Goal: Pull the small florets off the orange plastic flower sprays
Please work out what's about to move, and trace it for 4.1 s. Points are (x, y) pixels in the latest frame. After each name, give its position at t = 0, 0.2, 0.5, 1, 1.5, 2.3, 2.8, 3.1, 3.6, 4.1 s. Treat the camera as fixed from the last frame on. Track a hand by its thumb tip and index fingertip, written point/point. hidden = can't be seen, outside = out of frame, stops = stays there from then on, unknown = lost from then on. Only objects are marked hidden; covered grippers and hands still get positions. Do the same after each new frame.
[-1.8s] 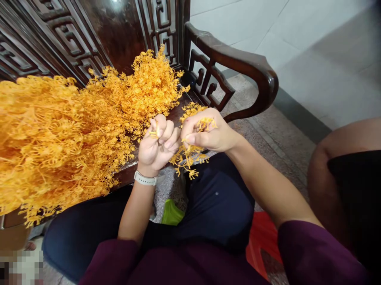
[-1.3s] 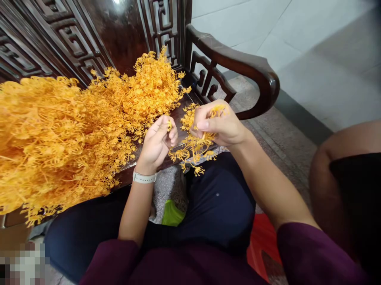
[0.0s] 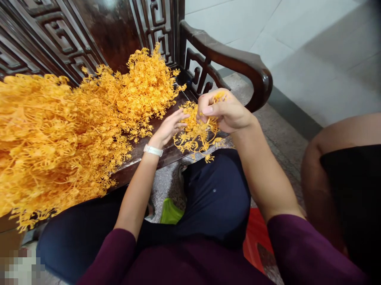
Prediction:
orange plastic flower spray: (199, 136) (200, 135) (186, 141) (178, 144) (182, 163) (175, 152) (181, 147) (184, 141) (178, 144) (180, 144)
right hand: (200, 113)/(206, 119) (195, 105)/(199, 114) (177, 127)/(175, 125) (169, 129)/(177, 138) (167, 149)/(176, 156) (161, 138)/(170, 145) (176, 137)/(179, 133) (178, 137)/(179, 127) (169, 132)/(171, 126) (168, 128)/(169, 120)

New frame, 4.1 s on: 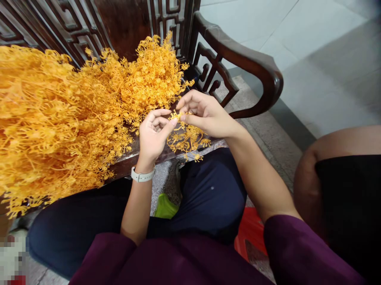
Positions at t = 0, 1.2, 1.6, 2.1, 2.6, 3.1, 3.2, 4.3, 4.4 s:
orange plastic flower spray: (188, 137) (187, 136) (186, 137) (186, 153) (188, 149) (193, 130) (192, 129) (190, 141) (192, 141)
small orange floret: hidden hidden hidden (173, 132) (150, 119) (165, 115) (167, 115) hidden hidden
left hand: (179, 121)/(171, 113) (178, 121)/(175, 120) (172, 119)/(170, 125) (173, 124)/(170, 134) (149, 111)/(150, 127) (169, 119)/(166, 122) (172, 118)/(168, 122) (181, 116)/(172, 108) (179, 115)/(171, 110)
right hand: (178, 119)/(179, 110) (177, 108)/(179, 99) (171, 123)/(173, 106) (178, 127)/(173, 111) (186, 116)/(183, 98) (192, 107)/(197, 89) (193, 108)/(196, 90) (182, 127)/(180, 110) (181, 125)/(183, 117)

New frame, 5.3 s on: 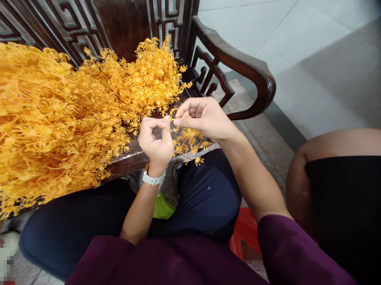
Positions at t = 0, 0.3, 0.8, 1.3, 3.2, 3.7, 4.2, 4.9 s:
orange plastic flower spray: (189, 141) (190, 146) (188, 140) (186, 145) (194, 134) (195, 129) (196, 128) (182, 134)
left hand: (168, 119)/(167, 129) (168, 119)/(167, 128) (167, 120)/(164, 129) (165, 120)/(160, 131) (171, 109)/(169, 109) unknown
right hand: (172, 125)/(178, 120) (175, 122)/(176, 126) (173, 116)/(179, 121) (169, 126)/(174, 125) (187, 113)/(183, 110) (193, 113)/(186, 102) (194, 109)/(186, 100) (177, 119)/(175, 115)

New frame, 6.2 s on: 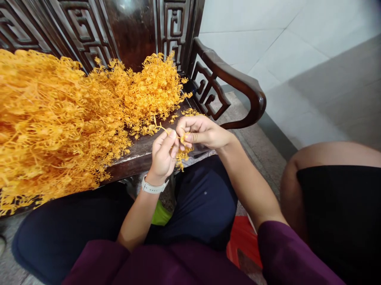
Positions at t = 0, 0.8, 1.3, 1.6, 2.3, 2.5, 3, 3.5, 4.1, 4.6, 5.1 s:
orange plastic flower spray: (179, 147) (162, 146) (164, 149) (168, 149) (174, 152) (177, 146) (176, 141) (189, 159) (179, 145) (172, 147) (193, 134)
small orange floret: (183, 139) (194, 112) (192, 111) hidden hidden hidden hidden hidden hidden hidden hidden
small orange floret: hidden hidden hidden hidden hidden hidden hidden hidden (165, 134) (169, 139) (174, 133)
left hand: (177, 129)/(175, 145) (147, 117)/(157, 117) (161, 122)/(166, 121) (164, 123)/(165, 123) (169, 129)/(168, 122) (166, 128)/(168, 125) (172, 129)/(174, 128) (178, 138)/(172, 124) (169, 134)/(170, 136) (174, 140)/(172, 141) (175, 133)/(173, 130)
right hand: (185, 140)/(184, 140) (196, 116)/(197, 116) (194, 115)/(195, 114) (173, 133)/(176, 132) (174, 130)/(171, 132) (175, 128)/(174, 131) (172, 127)/(185, 129) (175, 128)/(180, 133) (170, 128)/(177, 134) (175, 129)/(177, 134) (201, 96)/(200, 109)

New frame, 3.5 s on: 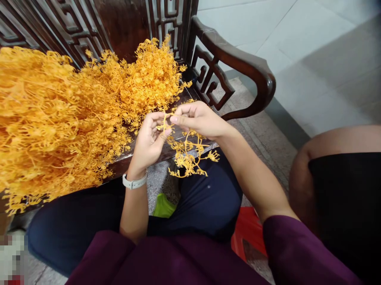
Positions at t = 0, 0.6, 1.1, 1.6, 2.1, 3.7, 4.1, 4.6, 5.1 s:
orange plastic flower spray: (188, 154) (177, 139) (168, 143) (190, 126) (227, 118) (144, 146) (153, 139) (147, 141) (145, 156)
small orange floret: hidden (162, 128) (165, 134) (170, 128) hidden hidden hidden hidden hidden
small orange floret: hidden hidden hidden hidden hidden (167, 113) (170, 113) (162, 121) (168, 134)
left hand: (174, 132)/(168, 118) (167, 129)/(167, 131) (170, 135)/(168, 136) (171, 127)/(169, 124) (190, 102)/(186, 105) (145, 116)/(145, 132) (172, 120)/(172, 127) (167, 125)/(152, 141) (156, 133)/(146, 149)
right hand: (170, 121)/(177, 127) (165, 122)/(174, 128) (168, 123)/(173, 128) (196, 82)/(197, 99) (225, 88)/(229, 99) (166, 105)/(172, 111) (167, 99)/(175, 104) (158, 118)/(163, 117) (164, 124)/(172, 127)

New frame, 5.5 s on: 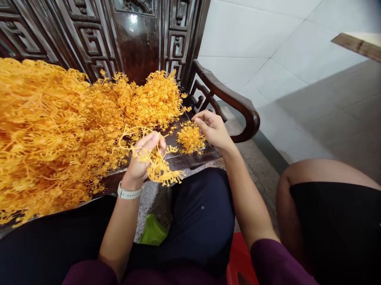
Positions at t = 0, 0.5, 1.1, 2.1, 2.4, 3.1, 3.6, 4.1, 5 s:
orange plastic flower spray: (152, 158) (167, 152) (168, 151) (162, 154) (157, 155) (151, 157) (153, 149) (154, 150) (171, 143)
left hand: (161, 133)/(163, 148) (172, 132)/(175, 143) (178, 138)/(172, 147) (173, 137)/(177, 144) (176, 141)/(173, 144) (163, 135)/(166, 143) (161, 129)/(160, 136) (149, 132)/(150, 136) (153, 127)/(158, 131)
right hand: (192, 119)/(193, 121) (194, 128)/(196, 125) (183, 125)/(188, 131) (178, 134)/(175, 129) (169, 139)/(167, 135) (189, 116)/(192, 116) (197, 124)/(200, 124) (173, 139)/(166, 130) (190, 134)/(193, 140)

